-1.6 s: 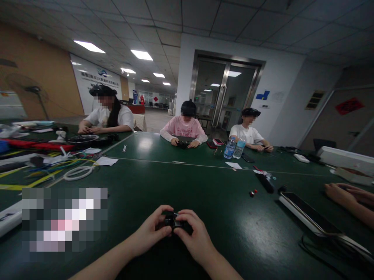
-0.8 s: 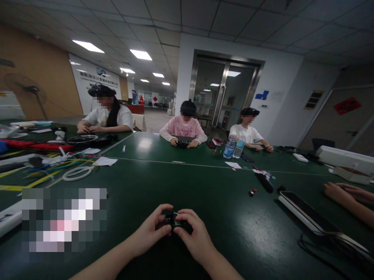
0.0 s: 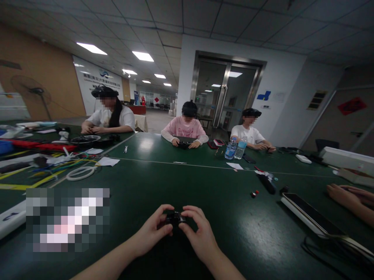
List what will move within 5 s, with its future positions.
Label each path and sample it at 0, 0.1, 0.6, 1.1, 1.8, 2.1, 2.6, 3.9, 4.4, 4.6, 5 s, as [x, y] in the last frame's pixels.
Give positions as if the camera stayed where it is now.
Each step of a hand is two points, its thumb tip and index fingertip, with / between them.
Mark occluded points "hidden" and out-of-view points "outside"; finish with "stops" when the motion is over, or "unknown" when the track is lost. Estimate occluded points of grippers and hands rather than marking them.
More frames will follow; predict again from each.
tiny silver and black component: [182, 219] [185, 217] [196, 208] [209, 202] [183, 216] [178, 220] [177, 219] [179, 216] [178, 217] stops
right hand: [183, 224]/[180, 216] [185, 222]/[183, 214] [196, 213]/[195, 204] [208, 206]/[208, 197] [184, 222]/[182, 213] [178, 228]/[175, 218] [179, 229]/[177, 215] [180, 224]/[179, 215] [177, 224]/[176, 215] [178, 226]/[177, 217] [178, 228]/[177, 218]

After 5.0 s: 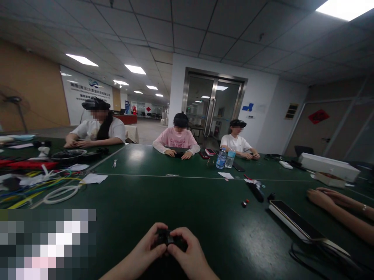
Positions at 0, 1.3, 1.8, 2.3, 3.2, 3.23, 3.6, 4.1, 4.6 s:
small black electronic device: [165, 238] [166, 232] [165, 232] [165, 230] [167, 234] stops
tiny silver and black component: [170, 240] [175, 233] [192, 221] [204, 213] [179, 233] [178, 233] [171, 234] [172, 235] [172, 237]
right hand: [171, 248]/[169, 237] [174, 238]/[173, 230] [191, 224]/[189, 216] [203, 217]/[203, 207] [179, 239]/[178, 229] [178, 239]/[176, 230] [171, 244]/[169, 236] [171, 244]/[169, 236] [174, 246]/[172, 232]

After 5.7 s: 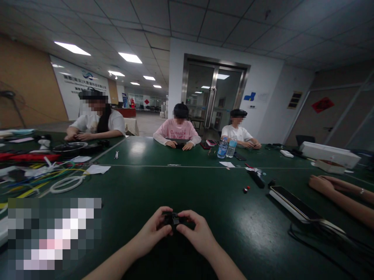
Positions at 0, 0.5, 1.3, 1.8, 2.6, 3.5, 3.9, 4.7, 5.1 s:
tiny silver and black component: [176, 221] [176, 219] [175, 219] [176, 223] [177, 222] [177, 222] [177, 222] [196, 207] [207, 201]
right hand: [179, 227]/[176, 217] [180, 225]/[177, 214] [180, 226]/[177, 216] [177, 231]/[175, 219] [178, 230]/[176, 220] [176, 232]/[175, 222] [177, 231]/[175, 223] [194, 212]/[194, 203] [204, 206]/[206, 199]

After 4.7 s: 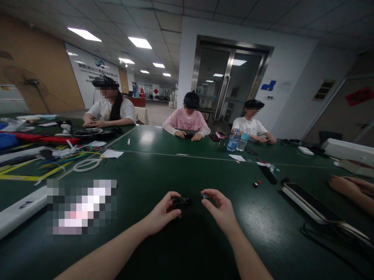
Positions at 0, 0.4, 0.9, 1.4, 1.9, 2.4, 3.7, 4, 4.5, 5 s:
tiny silver and black component: [205, 196] [217, 191] [219, 190] [212, 195] [198, 203] [186, 206] stops
right hand: [203, 200]/[203, 192] [214, 196]/[216, 190] [217, 194]/[218, 186] [210, 199]/[210, 192] [197, 208]/[195, 199] [185, 215]/[184, 206] [189, 214]/[187, 199] stops

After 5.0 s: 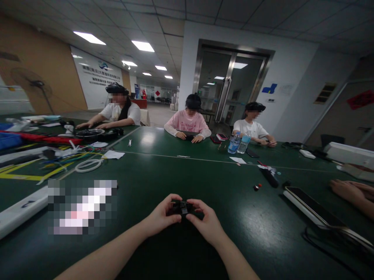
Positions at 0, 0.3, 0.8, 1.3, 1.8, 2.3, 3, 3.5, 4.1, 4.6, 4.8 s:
tiny silver and black component: [184, 209] [185, 209] [184, 209] [186, 210] [187, 210] [187, 210] [186, 209] [193, 205] [211, 196] [216, 193] [215, 193]
right hand: [189, 216]/[186, 201] [189, 216]/[187, 201] [189, 216]/[187, 201] [187, 217]/[184, 209] [186, 218]/[184, 211] [186, 218]/[184, 210] [186, 217]/[184, 208] [192, 210]/[190, 202] [210, 198]/[209, 191] [214, 197]/[216, 187] [213, 198]/[215, 187]

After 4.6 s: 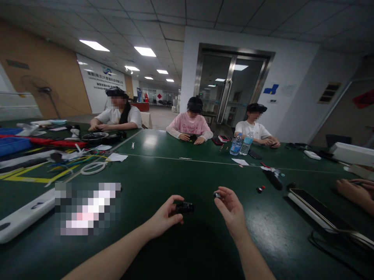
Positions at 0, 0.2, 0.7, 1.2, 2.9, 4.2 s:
small black electronic device: [184, 207] [183, 206] [184, 207] [184, 209] [191, 201] [185, 207]
tiny silver and black component: [217, 194] [217, 195] [202, 204] [189, 211] hidden [189, 209]
right hand: [216, 199]/[218, 189] [215, 199]/[217, 189] [201, 209]/[200, 200] [189, 219]/[187, 210] [196, 210]/[199, 196] [190, 216]/[187, 211]

